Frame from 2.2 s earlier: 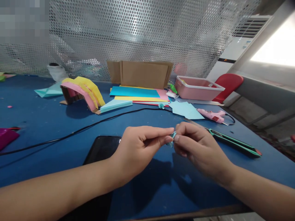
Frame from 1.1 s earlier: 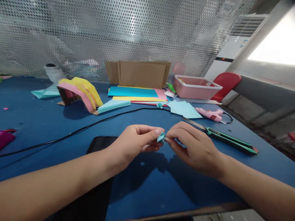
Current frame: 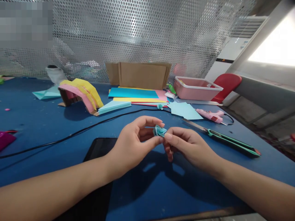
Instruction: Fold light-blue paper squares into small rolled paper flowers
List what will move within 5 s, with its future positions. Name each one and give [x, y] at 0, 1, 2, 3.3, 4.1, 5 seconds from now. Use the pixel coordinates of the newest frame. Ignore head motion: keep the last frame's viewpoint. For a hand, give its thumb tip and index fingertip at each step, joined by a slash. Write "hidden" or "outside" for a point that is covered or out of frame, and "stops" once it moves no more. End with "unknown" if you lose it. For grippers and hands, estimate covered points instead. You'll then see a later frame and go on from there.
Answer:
small light-blue paper flower: [159, 131] [163, 133] [157, 141] [159, 131] [159, 131] [161, 145]
left hand: [166, 138]/[160, 125] [166, 136]/[165, 127] [162, 132]/[164, 136] [164, 131]/[158, 129] [166, 135]/[162, 130] [169, 138]/[165, 143]
right hand: [163, 135]/[168, 148] [166, 137]/[166, 143] [167, 143]/[161, 145] [161, 141]/[165, 141] [164, 138]/[162, 142] [165, 142]/[163, 145]

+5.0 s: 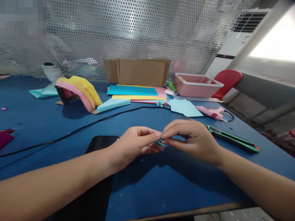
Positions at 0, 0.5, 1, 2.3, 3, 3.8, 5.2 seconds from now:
small light-blue paper flower: [160, 142] [158, 129] [161, 131] [158, 142] [157, 128] [158, 130] [158, 136]
left hand: [168, 135]/[164, 140] [160, 129]/[160, 121] [164, 131]/[161, 126] [166, 135]/[161, 138] [159, 126]/[152, 126] [161, 131]/[159, 125] [162, 131]/[163, 131]
right hand: [165, 139]/[162, 142] [160, 139]/[165, 143] [164, 134]/[166, 139] [166, 143]/[162, 147] [158, 141]/[163, 146] [161, 134]/[160, 138] [163, 138]/[161, 140]

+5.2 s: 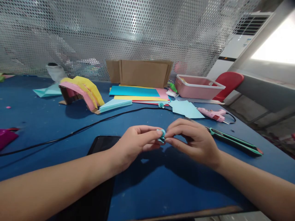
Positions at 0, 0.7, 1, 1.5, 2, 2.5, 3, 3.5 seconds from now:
small light-blue paper flower: [162, 136] [164, 140] [164, 141] [165, 141] [162, 144] [160, 121] [154, 102] hidden
left hand: [166, 132]/[167, 132] [169, 136]/[169, 137] [172, 138]/[167, 136] [169, 135]/[165, 134] [169, 137]/[162, 142] [154, 119]/[154, 125] [155, 124]/[154, 129] [154, 125]/[154, 130]
right hand: [168, 139]/[165, 141] [169, 141]/[169, 145] [165, 149]/[170, 138] [169, 138]/[167, 138] [170, 141]/[168, 146] [167, 119]/[167, 124] [150, 98]/[149, 93] [127, 98]/[124, 96]

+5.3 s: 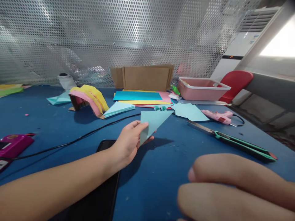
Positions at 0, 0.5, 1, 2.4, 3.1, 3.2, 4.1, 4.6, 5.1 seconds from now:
creased light-blue paper square: [153, 122] [152, 122] [161, 124] [152, 130] [164, 121] [164, 124] [163, 147] [165, 151] [166, 153]
left hand: [149, 123]/[148, 125] [151, 124]/[148, 128] [162, 130]/[155, 135] [146, 120]/[146, 123] [155, 129]/[149, 124] [157, 135]/[155, 127] [160, 140]/[164, 133] [170, 144]/[164, 148] [171, 143]/[160, 152]

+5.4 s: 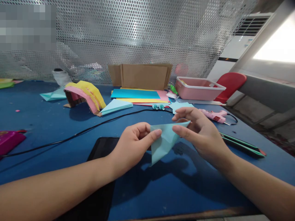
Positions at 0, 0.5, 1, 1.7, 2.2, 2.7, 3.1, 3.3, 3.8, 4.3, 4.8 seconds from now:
creased light-blue paper square: [165, 139] [162, 131] [162, 130] [161, 130] [155, 134] [158, 130] [184, 103] [169, 125] [162, 131] [165, 124] [162, 118]
left hand: [165, 130]/[154, 140] [159, 126]/[152, 135] [158, 125]/[151, 134] [170, 140]/[161, 134] [164, 139]/[154, 130] [169, 142]/[164, 134] [151, 125]/[140, 121] [150, 119]/[149, 122] [166, 138]/[157, 134] [161, 129]/[150, 132] [147, 119]/[145, 117]
right hand: [170, 128]/[174, 118] [165, 135]/[163, 134] [164, 135]/[168, 139] [165, 136]/[171, 143] [188, 106]/[191, 112] [164, 138]/[167, 141] [190, 107]/[198, 112] [179, 121]/[184, 122] [167, 132]/[168, 116] [174, 122]/[176, 120] [179, 119]/[180, 114]

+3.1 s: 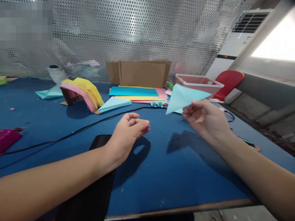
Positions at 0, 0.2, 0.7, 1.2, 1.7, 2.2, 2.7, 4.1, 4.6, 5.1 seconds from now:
creased light-blue paper square: [183, 98] [168, 119] [162, 126] [164, 118] [161, 113] [159, 108] [155, 112] [162, 122] [164, 129] [165, 131]
left hand: [149, 120]/[139, 117] [149, 114]/[147, 117] [165, 133]/[156, 129] [160, 123]/[148, 127] [145, 114]/[144, 112] [151, 120]/[148, 103] [158, 121]/[150, 111] [176, 148]/[168, 131] [167, 133]/[163, 137] [167, 131]/[163, 137]
right hand: [189, 102]/[198, 107] [178, 116]/[183, 117] [167, 127]/[168, 110] [174, 117]/[175, 115] [178, 113]/[179, 108] [175, 113]/[177, 113] [171, 117]/[174, 121] [167, 129]/[172, 133] [168, 128]/[176, 130] [172, 122]/[172, 118]

